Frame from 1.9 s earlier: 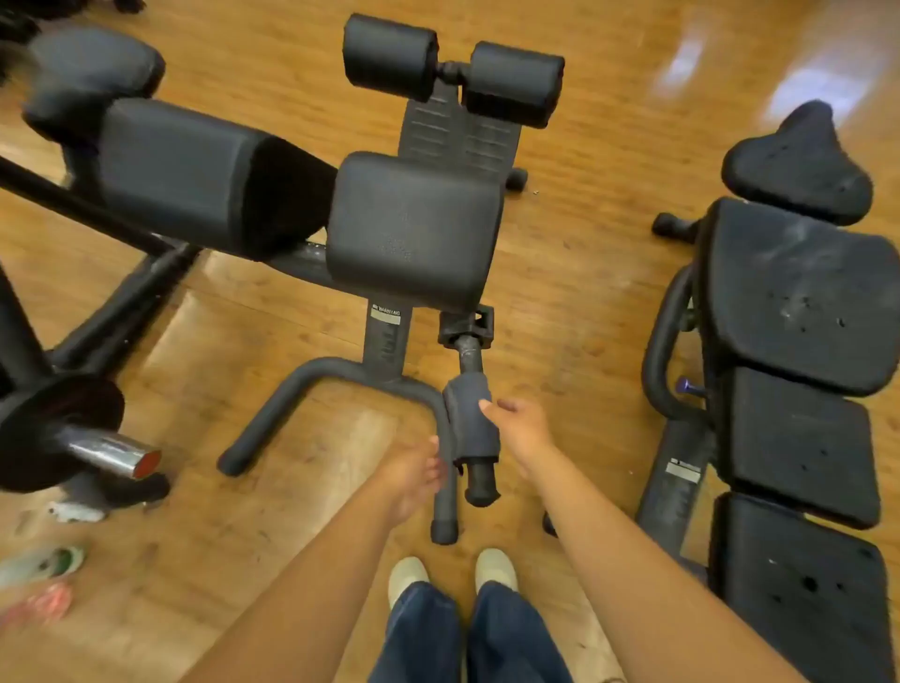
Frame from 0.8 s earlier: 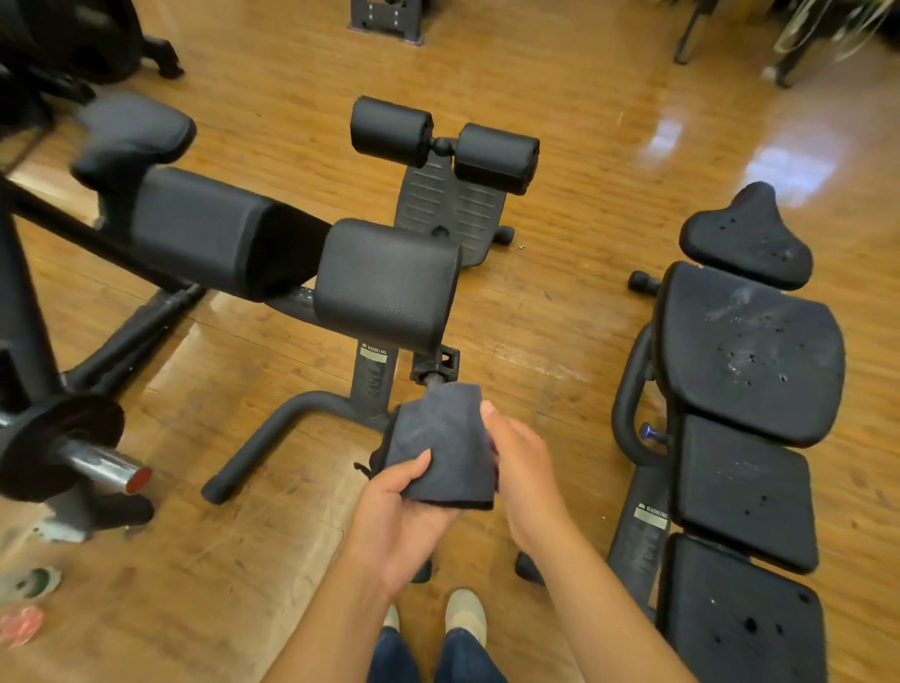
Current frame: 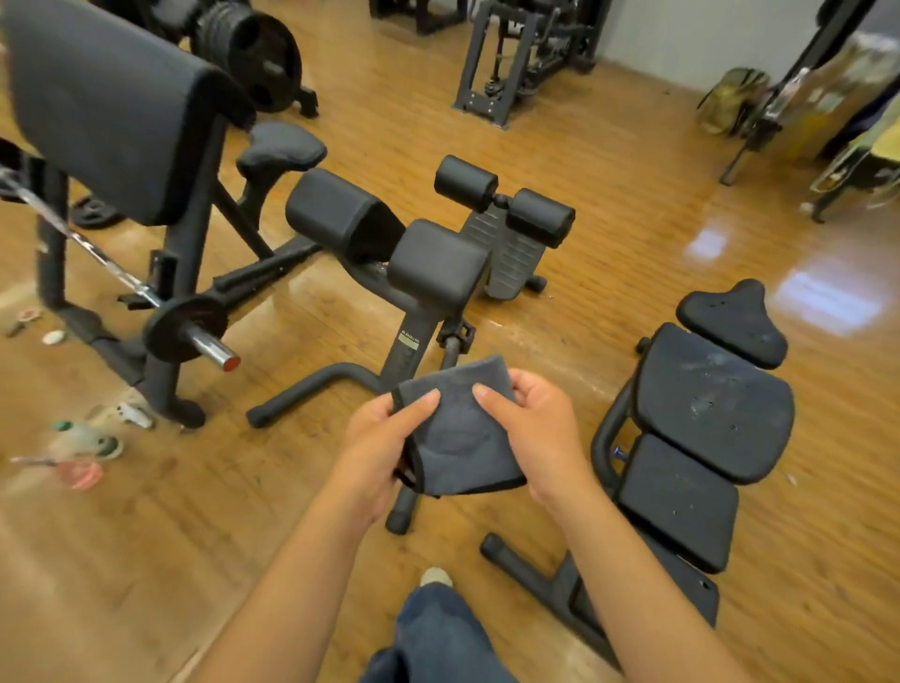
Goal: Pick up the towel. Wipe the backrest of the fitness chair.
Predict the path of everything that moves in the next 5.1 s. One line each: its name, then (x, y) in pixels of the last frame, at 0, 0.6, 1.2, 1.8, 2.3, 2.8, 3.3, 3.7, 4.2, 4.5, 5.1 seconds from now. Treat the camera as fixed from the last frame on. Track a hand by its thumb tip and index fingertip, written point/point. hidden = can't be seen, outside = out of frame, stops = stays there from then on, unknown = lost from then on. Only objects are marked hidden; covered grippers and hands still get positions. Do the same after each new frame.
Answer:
dark gray folded towel: (460, 428) (632, 483) (800, 590) outside (871, 674) outside (656, 562) (617, 592) (624, 595) (679, 650) (673, 645)
left hand: (437, 394)/(447, 391) (594, 453)/(599, 446) (755, 567)/(767, 572) outside outside/(819, 679) outside (620, 631)/(597, 612) (635, 637)/(598, 626) (635, 651)/(603, 630) stops
right hand: (474, 387)/(471, 382) (645, 405)/(640, 433) (803, 524)/(778, 537) outside (877, 641)/(862, 639) outside/(736, 680) (653, 559)/(639, 544) (627, 613)/(599, 595) (638, 624)/(607, 604) (700, 676)/(660, 657) (684, 669)/(647, 644)

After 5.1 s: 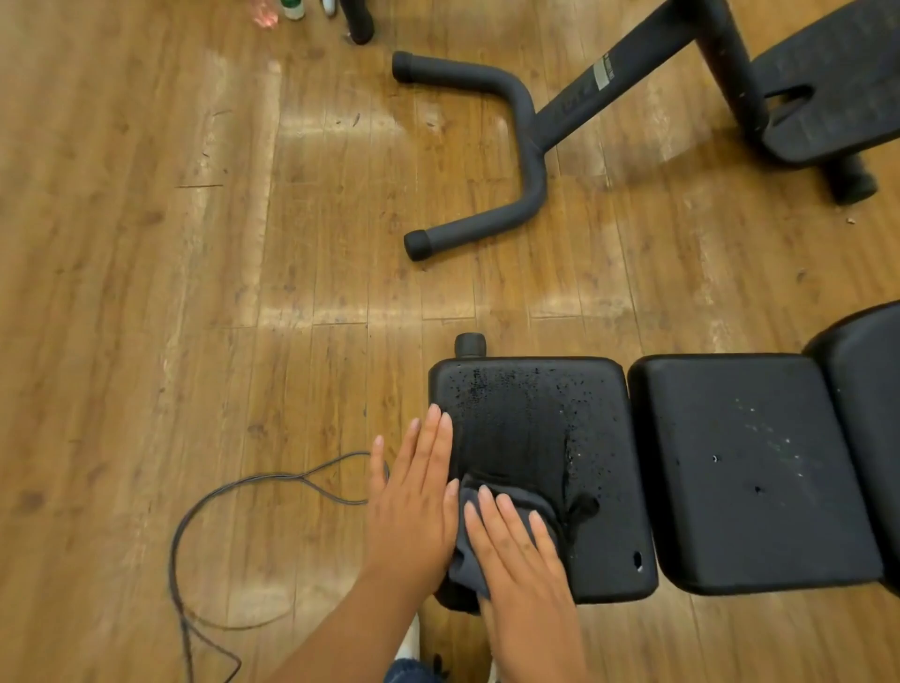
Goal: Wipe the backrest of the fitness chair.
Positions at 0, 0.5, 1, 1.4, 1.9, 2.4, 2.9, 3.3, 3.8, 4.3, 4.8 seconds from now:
dark gray folded towel: (505, 537) (480, 372) (528, 572) (530, 559) (546, 365) (551, 424) (568, 570) (560, 408) (573, 446) (597, 541) (595, 369)
left hand: (445, 476)/(439, 418) (445, 476)/(439, 417) (447, 475)/(439, 419) (449, 476)/(439, 419) (451, 478)/(437, 419) (478, 474)/(459, 423) (479, 471)/(460, 420) (482, 470)/(462, 424) (480, 472)/(462, 421) (504, 478)/(467, 419) (505, 474)/(466, 421)
right hand: (486, 573)/(473, 491) (454, 391)/(446, 342) (512, 622)/(489, 544) (523, 581)/(501, 520) (524, 372)/(527, 318) (542, 462)/(528, 402) (567, 596)/(538, 523) (557, 446)/(551, 380) (565, 497)/(547, 425) (595, 582)/(574, 499) (600, 390)/(600, 331)

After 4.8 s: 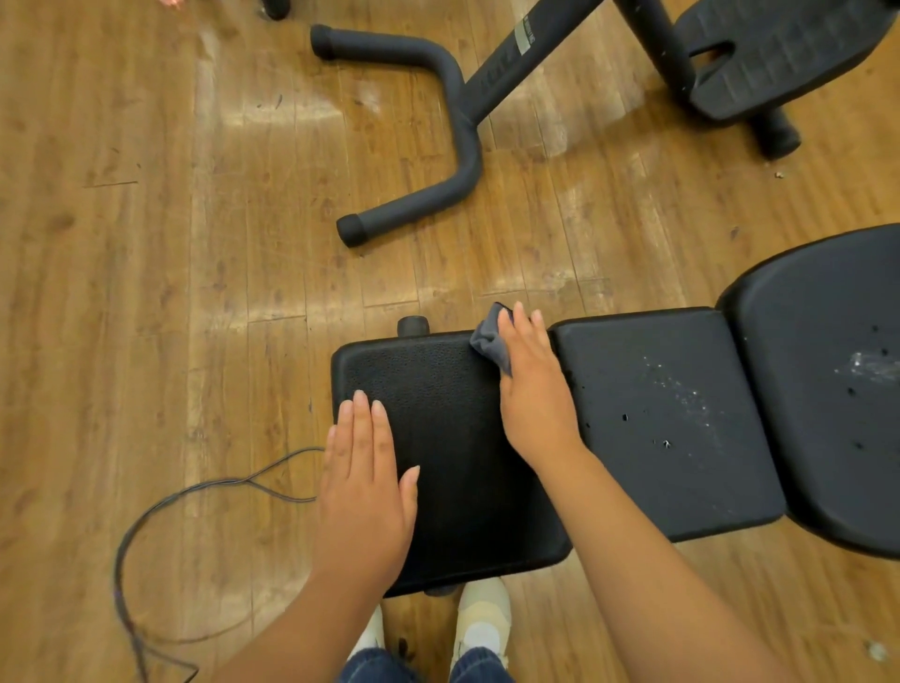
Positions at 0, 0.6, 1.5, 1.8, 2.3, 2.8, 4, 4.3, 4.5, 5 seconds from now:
dark gray folded towel: (502, 339) (522, 554) (433, 357) (418, 352) (477, 383) (506, 554) (689, 544) (750, 541) (628, 420) (626, 509)
left hand: (409, 456)/(371, 406) (411, 459)/(373, 405) (405, 465)/(373, 406) (403, 465)/(371, 407) (405, 464)/(371, 406) (402, 462)/(370, 406) (531, 451)/(498, 394) (552, 435)/(520, 383) stops
right hand: (510, 361)/(504, 300) (496, 576)/(504, 498) (414, 364)/(411, 298) (412, 369)/(379, 308) (464, 422)/(446, 357) (498, 603)/(468, 521) unknown

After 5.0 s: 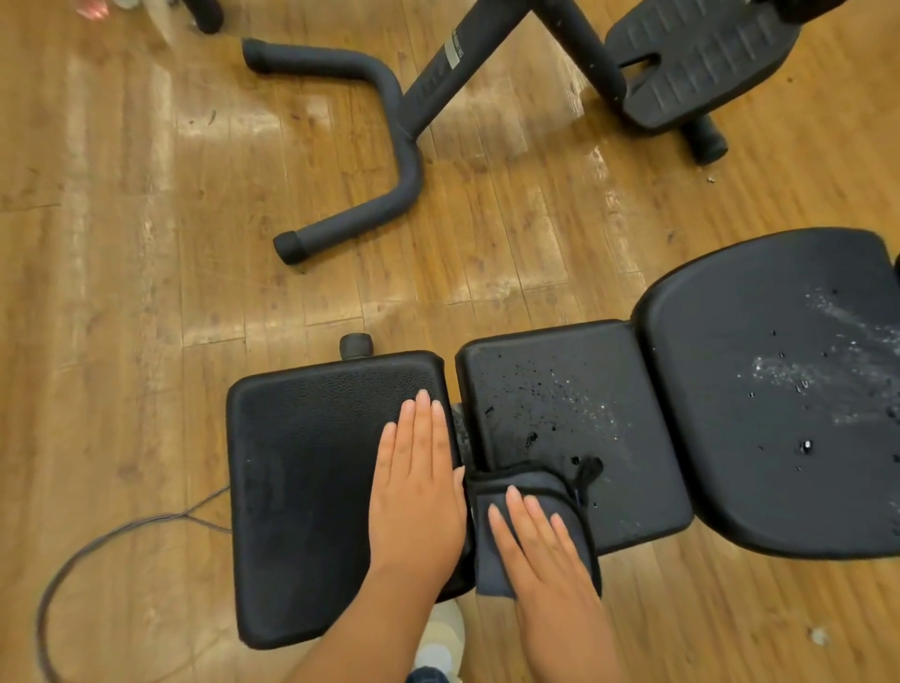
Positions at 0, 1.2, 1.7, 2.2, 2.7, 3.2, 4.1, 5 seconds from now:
dark gray folded towel: (533, 530) (542, 564) (492, 384) (530, 545) (525, 360) (548, 442) (556, 401) (597, 544)
right hand: (532, 572)/(499, 495) (525, 619)/(498, 535) (483, 403)/(458, 349) (526, 624)/(490, 522) (529, 384)/(504, 325) (555, 506)/(518, 427) (563, 430)/(534, 367) (575, 581)/(576, 501)

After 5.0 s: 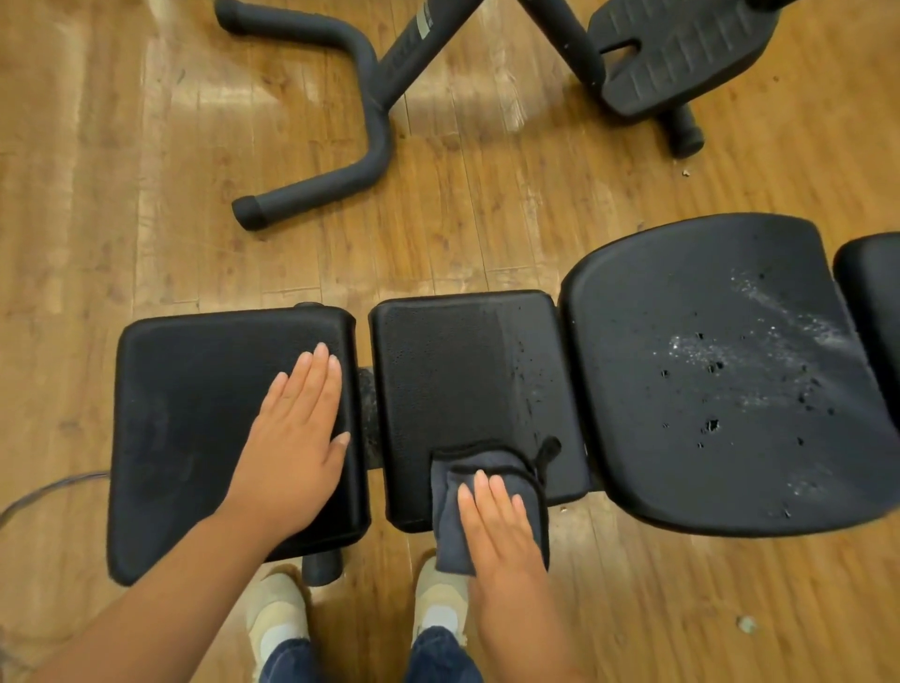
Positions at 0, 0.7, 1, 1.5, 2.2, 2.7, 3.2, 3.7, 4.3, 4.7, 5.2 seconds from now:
dark gray folded towel: (488, 508) (488, 325) (488, 335) (516, 493) (525, 311) (545, 441) (544, 385) (484, 299) (462, 300) (516, 297) (418, 307)
left hand: (344, 422)/(332, 354) (345, 425)/(332, 350) (344, 427)/(333, 351) (343, 429)/(332, 358) (344, 426)/(332, 359) (452, 407)/(434, 338) (468, 442)/(448, 392) (472, 448)/(453, 396) (468, 449)/(444, 405) (470, 445)/(450, 393) (461, 449)/(456, 412)
right hand: (464, 544)/(470, 465) (465, 339)/(467, 296) (458, 354)/(467, 309) (490, 541)/(486, 474) (505, 326)/(509, 283) (522, 483)/(521, 422) (529, 411)/(526, 361) (463, 307)/(468, 259) (451, 317)/(441, 265) (503, 299)/(501, 271) (390, 311)/(395, 264)

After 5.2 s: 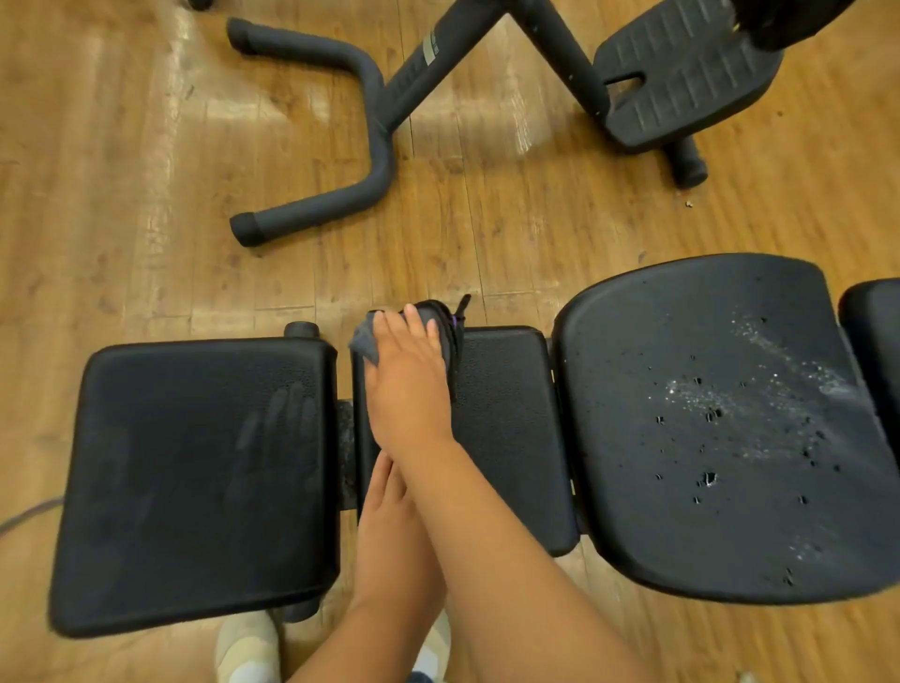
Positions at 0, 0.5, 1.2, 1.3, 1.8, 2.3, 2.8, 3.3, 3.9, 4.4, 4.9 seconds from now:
dark gray folded towel: (402, 341) (480, 344) (537, 457) (540, 494) (541, 473) (521, 334) (537, 420) (538, 523) (501, 544) (514, 546) (587, 585)
left hand: (440, 496)/(438, 453) (451, 494)/(430, 435) (450, 492)/(431, 436) (450, 493)/(432, 434) (450, 497)/(432, 438) (448, 496)/(431, 436) (450, 494)/(432, 435) (448, 495)/(440, 429) (443, 500)/(446, 434) (443, 503)/(444, 433) (479, 494)/(472, 430)
right hand: (372, 344)/(380, 296) (472, 371)/(457, 318) (523, 502)/(525, 437) (527, 550)/(529, 476) (528, 507)/(528, 442) (509, 358)/(510, 310) (524, 456)/(529, 397) (503, 547)/(532, 494) (466, 594)/(496, 523) (467, 579)/(511, 525) (623, 589)/(597, 543)

